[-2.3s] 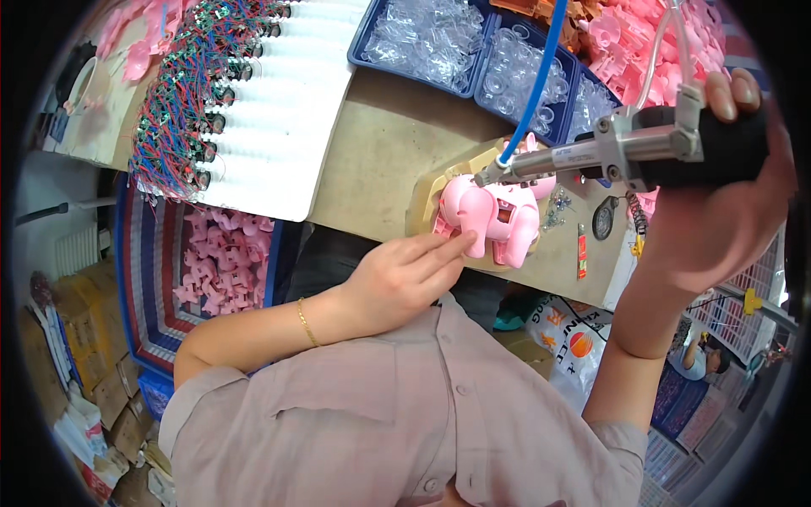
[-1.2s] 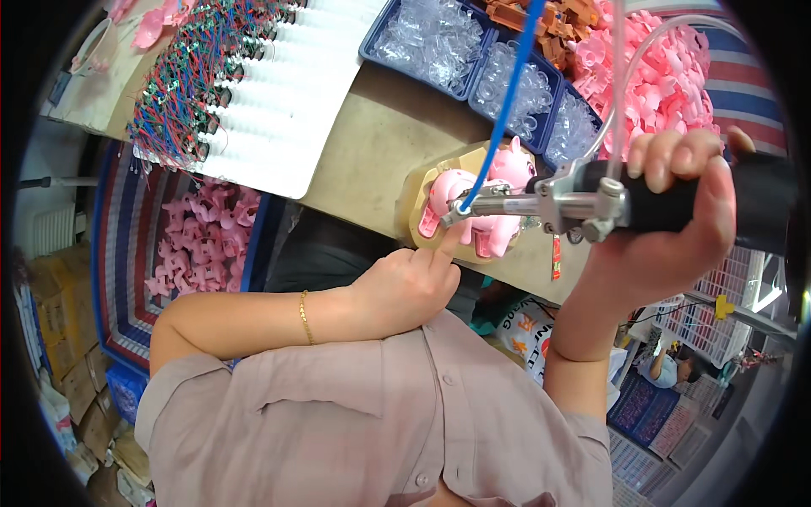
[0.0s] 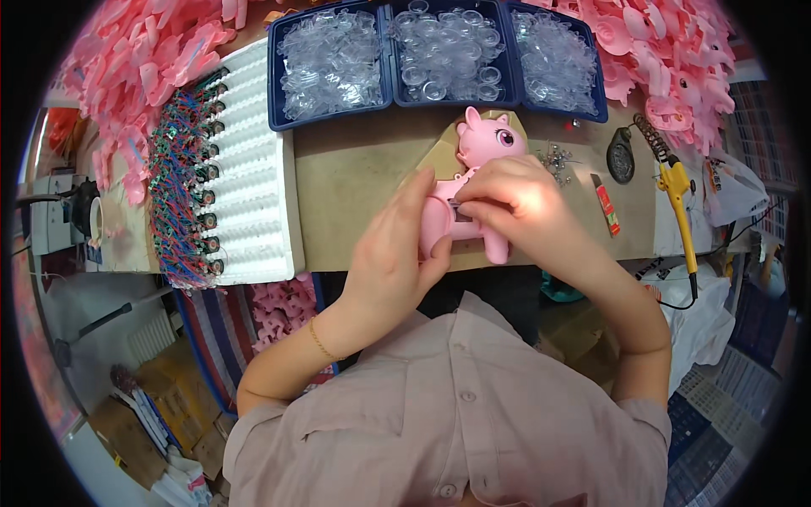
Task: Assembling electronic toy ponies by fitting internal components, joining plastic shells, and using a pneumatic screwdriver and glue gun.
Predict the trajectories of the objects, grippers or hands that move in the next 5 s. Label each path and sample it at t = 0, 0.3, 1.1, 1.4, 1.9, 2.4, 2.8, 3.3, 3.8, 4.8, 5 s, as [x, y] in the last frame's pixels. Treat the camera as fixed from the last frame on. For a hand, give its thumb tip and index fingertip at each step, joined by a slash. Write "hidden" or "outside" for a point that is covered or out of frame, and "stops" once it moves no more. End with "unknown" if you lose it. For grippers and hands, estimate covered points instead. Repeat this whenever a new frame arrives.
assembled pink toy pony: [469, 196] [473, 186] [491, 175] [430, 197] [402, 220] [403, 226] [441, 274] [378, 235] [262, 333] hidden hidden
left hand: [442, 239]/[427, 162] [446, 242]/[453, 197] [459, 236]/[462, 159] [381, 244]/[428, 182] [408, 273]/[411, 223] [429, 300]/[399, 230] [423, 296]/[391, 233] [337, 292]/[404, 245] [237, 337]/[252, 329] [369, 5]/outside outside
right hand: [475, 208]/[474, 197] [479, 240]/[479, 212] [545, 71]/[537, 58] [568, 71]/[553, 59] [429, 278]/[437, 249] [407, 292]/[405, 211] [571, 209]/[494, 205] [461, 283]/[424, 116] [428, 241]/[417, 198] outside outside

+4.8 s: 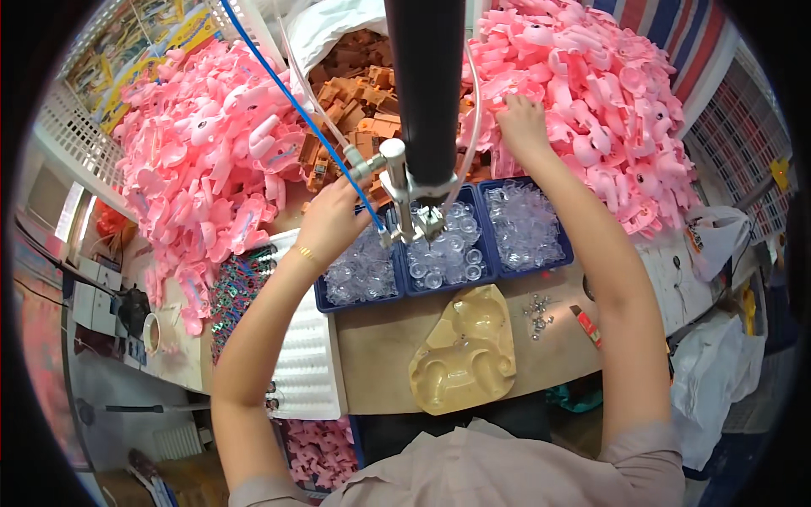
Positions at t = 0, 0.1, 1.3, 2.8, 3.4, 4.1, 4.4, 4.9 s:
orange gearbox and battery housing: hidden hidden [431, 361] [414, 349] [413, 369] [402, 348] [372, 350] [417, 376]
left hand: [377, 208]/[375, 186] [398, 190]/[396, 173] [427, 377]/[421, 348] [405, 356]/[418, 343] [418, 378]/[413, 335] [385, 357]/[404, 333] [352, 351]/[374, 336] [388, 381]/[425, 368]
right hand: [506, 122]/[509, 119] [505, 112]/[505, 105] [453, 390]/[464, 329] [527, 317]/[534, 318] [511, 303]/[517, 299] [422, 413]/[420, 405] [403, 425]/[400, 413] [462, 371]/[459, 363]

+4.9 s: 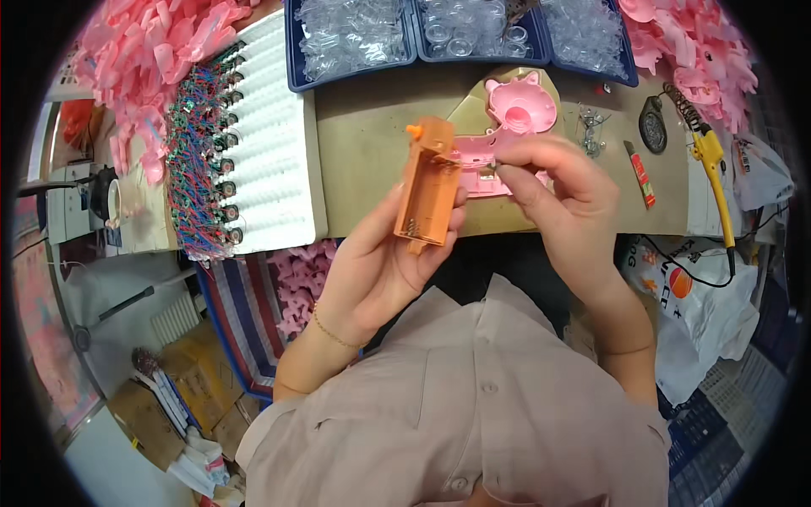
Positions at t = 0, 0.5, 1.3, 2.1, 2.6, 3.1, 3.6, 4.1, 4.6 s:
orange gearbox and battery housing: [428, 184] [462, 193] [480, 173] [504, 166] [494, 167] stops
wire harness with speaker and circuit board: hidden hidden hidden hidden hidden [207, 144] [165, 136] [404, 170] [412, 162]
small metal battery contact: [490, 166] [477, 163] [519, 183] hidden hidden hidden hidden hidden hidden
left hand: [384, 188]/[440, 174] [424, 193]/[477, 186] [479, 205]/[496, 164] [396, 172]/[391, 147] [200, 149]/[188, 148] [200, 153]/[193, 158] [146, 143]/[153, 131] [381, 195]/[373, 161] [421, 201]/[385, 140]
right hand: [502, 178]/[501, 163] [493, 174]/[491, 151] [539, 180]/[526, 150] [541, 156]/[536, 114] [583, 159]/[582, 128] [584, 169]/[575, 151] [578, 177]/[567, 167] [475, 108]/[476, 17] [563, 110]/[567, 66]

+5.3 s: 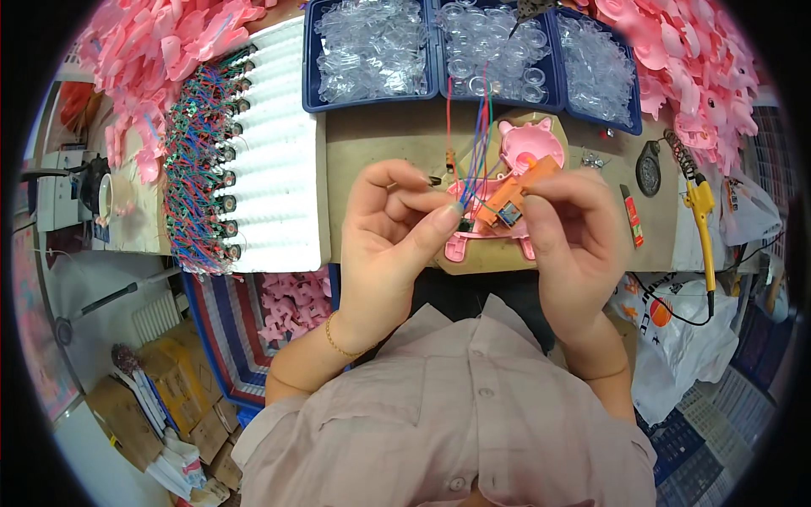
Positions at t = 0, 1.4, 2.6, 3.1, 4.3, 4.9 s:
wire harness with speaker and circuit board: [464, 193] [408, 110] [455, 196] stops
yellow soldering gun: [701, 203] [701, 203] [656, 288] [613, 313] [550, 317] [556, 314]
left hand: [447, 213]/[417, 170] [407, 182]/[386, 152] [473, 237]/[476, 229] [482, 239]/[480, 234] [488, 231]/[482, 231] [488, 231]/[482, 232]
right hand: [526, 194]/[539, 181] [414, 209]/[405, 158] [667, 317]/[693, 285] [602, 376]/[660, 319] [555, 346]/[559, 303] [551, 352]/[570, 317]

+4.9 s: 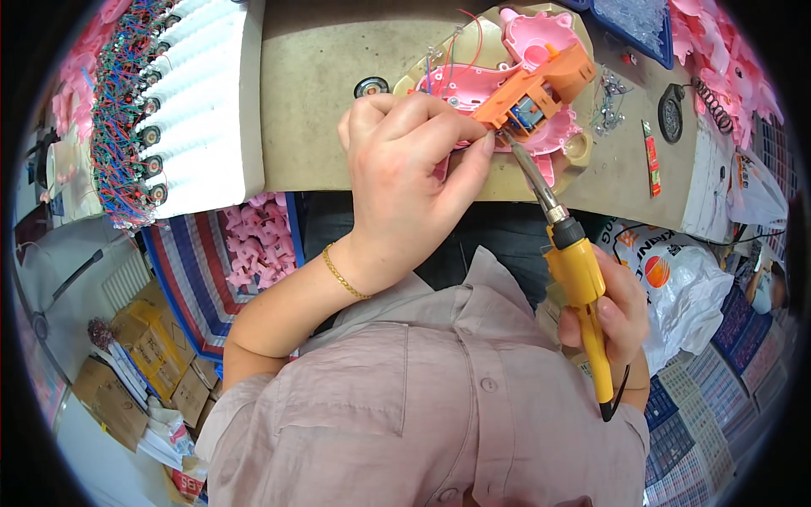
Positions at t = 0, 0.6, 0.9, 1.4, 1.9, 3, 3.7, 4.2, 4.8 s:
wire harness with speaker and circuit board: [433, 89] [434, 87] [424, 96] [430, 75] [433, 74] [427, 131] [428, 94] [419, 89] [419, 86]
yellow soldering gun: [577, 270] [601, 276] [616, 276] [625, 259] [614, 254] [665, 255] [619, 271] [606, 262] [611, 269]
left hand: [481, 144]/[472, 144] [479, 144]/[472, 142] [469, 145]/[471, 137] [483, 132]/[484, 126] [486, 135]/[489, 127] [442, 114]/[454, 93] [489, 158]/[489, 150] stops
right hand: [556, 314]/[593, 275] [563, 325]/[618, 305] [575, 325]/[622, 277] [603, 321]/[672, 280] [590, 319]/[648, 286] [643, 318]/[697, 277] [607, 360]/[664, 296] [590, 341]/[641, 291] [586, 329]/[647, 289]

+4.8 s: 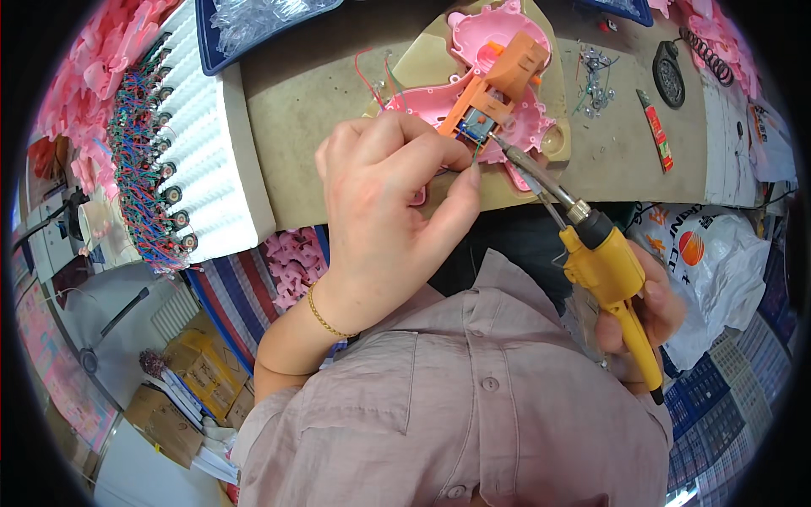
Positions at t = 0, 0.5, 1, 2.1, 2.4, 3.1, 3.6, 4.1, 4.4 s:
orange gearbox and battery housing: [495, 93] [495, 93] [495, 93] [457, 121] [455, 113] [458, 98] stops
wire harness with speaker and circuit board: [393, 114] [400, 143] [394, 135] [393, 149] [391, 133] [386, 106] stops
yellow soldering gun: [606, 266] [671, 215] [701, 204] [700, 203] [678, 203] [623, 248] [616, 244] [600, 261] [598, 255]
left hand: [460, 177]/[459, 172] [382, 44]/[365, 58] [371, 46]/[363, 60] [425, 84]/[418, 78] [443, 139]/[443, 130] [479, 147]/[466, 145] stops
right hand: [589, 330]/[647, 284] [669, 277]/[701, 230] [710, 245]/[723, 215] [713, 244]/[724, 210] [687, 262]/[712, 213] [607, 321]/[678, 265] [607, 315]/[660, 276] [587, 312]/[601, 249] [592, 311]/[626, 260]

